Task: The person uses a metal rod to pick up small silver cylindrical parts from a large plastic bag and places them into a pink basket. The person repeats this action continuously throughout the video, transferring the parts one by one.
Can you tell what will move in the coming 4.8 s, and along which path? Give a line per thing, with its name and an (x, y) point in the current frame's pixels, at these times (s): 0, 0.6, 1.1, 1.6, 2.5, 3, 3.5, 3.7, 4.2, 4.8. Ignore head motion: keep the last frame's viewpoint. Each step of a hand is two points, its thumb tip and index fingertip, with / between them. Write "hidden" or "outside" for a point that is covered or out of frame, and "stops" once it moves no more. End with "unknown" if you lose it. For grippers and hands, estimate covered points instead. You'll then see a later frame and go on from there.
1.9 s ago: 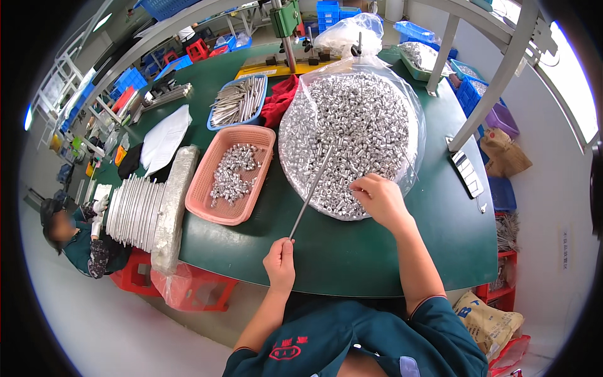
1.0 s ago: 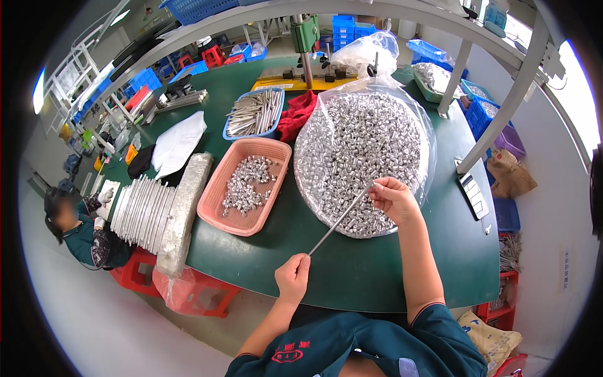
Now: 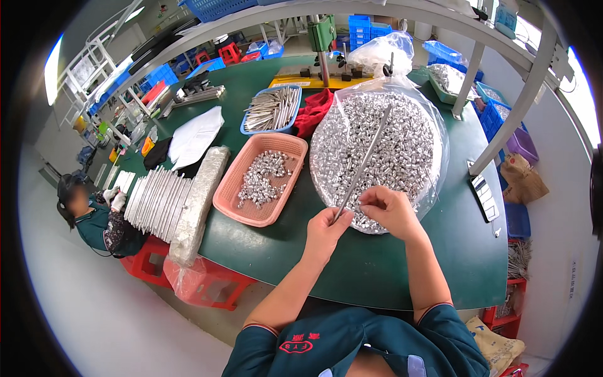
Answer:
thin metal rod: (364, 165) (356, 162) (350, 155) (359, 159) (348, 217) (357, 219) (352, 207) (352, 207) (351, 213) (360, 212)
small silver cylindrical part: (360, 201) (373, 202) hidden hidden hidden hidden hidden hidden hidden hidden
left hand: (348, 213)/(348, 217) (346, 208)/(350, 214) (336, 205)/(340, 212) (342, 211)/(347, 220) (319, 243)/(320, 248) (323, 249)/(321, 251) (319, 245)/(320, 248) (321, 245)/(320, 248) stops
right hand: (365, 207)/(363, 200) (375, 209)/(372, 202) (527, 278)/(534, 274) (435, 249)/(440, 239) (404, 175)/(397, 175) (400, 183)/(397, 187) (385, 197)/(387, 190) (378, 211)/(376, 193) (374, 194)/(376, 191) (406, 170)/(401, 168)

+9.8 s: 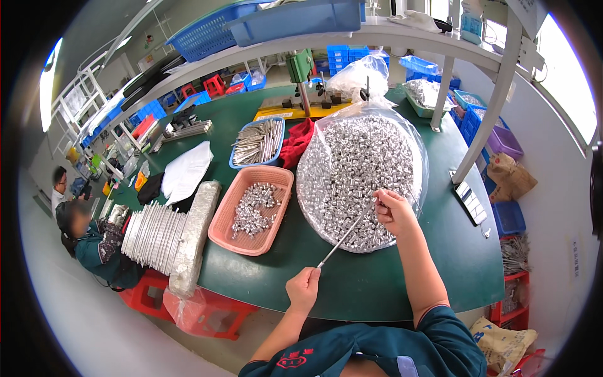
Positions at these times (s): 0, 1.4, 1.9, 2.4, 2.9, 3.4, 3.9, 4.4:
right hand: (381, 191)/(378, 194) (362, 216)/(358, 212) (386, 192)/(381, 187) (383, 197)/(381, 194) (378, 192)/(369, 191) (358, 206)/(362, 213) (387, 191)/(378, 184) (381, 194)/(369, 185)

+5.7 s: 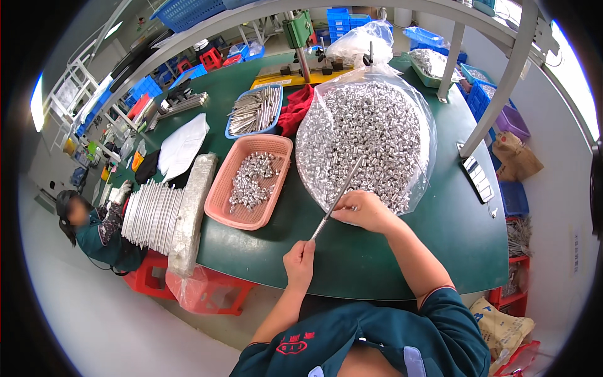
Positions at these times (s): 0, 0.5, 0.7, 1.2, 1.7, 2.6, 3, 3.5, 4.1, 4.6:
thin metal rod: (337, 199) (342, 200) (343, 202) (344, 202) (350, 202) (352, 204) (350, 204) (348, 204) (351, 208) (354, 213)
handful of small silver parts: hidden hidden hidden (372, 180) (383, 168) (382, 167) (381, 166) (377, 167) (384, 170) (389, 174)
left hand: (311, 241)/(312, 250) (314, 241)/(313, 250) (315, 241)/(313, 251) (315, 241)/(314, 251) (318, 242)/(316, 250) (320, 241)/(316, 250) (320, 241)/(317, 249) (319, 242)/(316, 249) (321, 242)/(317, 250) (323, 243)/(319, 252)
right hand: (338, 214)/(337, 207) (380, 188)/(383, 172) (366, 191)/(367, 171) (364, 185)/(364, 177) (388, 158)/(380, 160) (386, 159)/(378, 162) (384, 160)/(378, 162) (381, 161)/(375, 164) (389, 169)/(384, 165) (390, 179)/(388, 174)

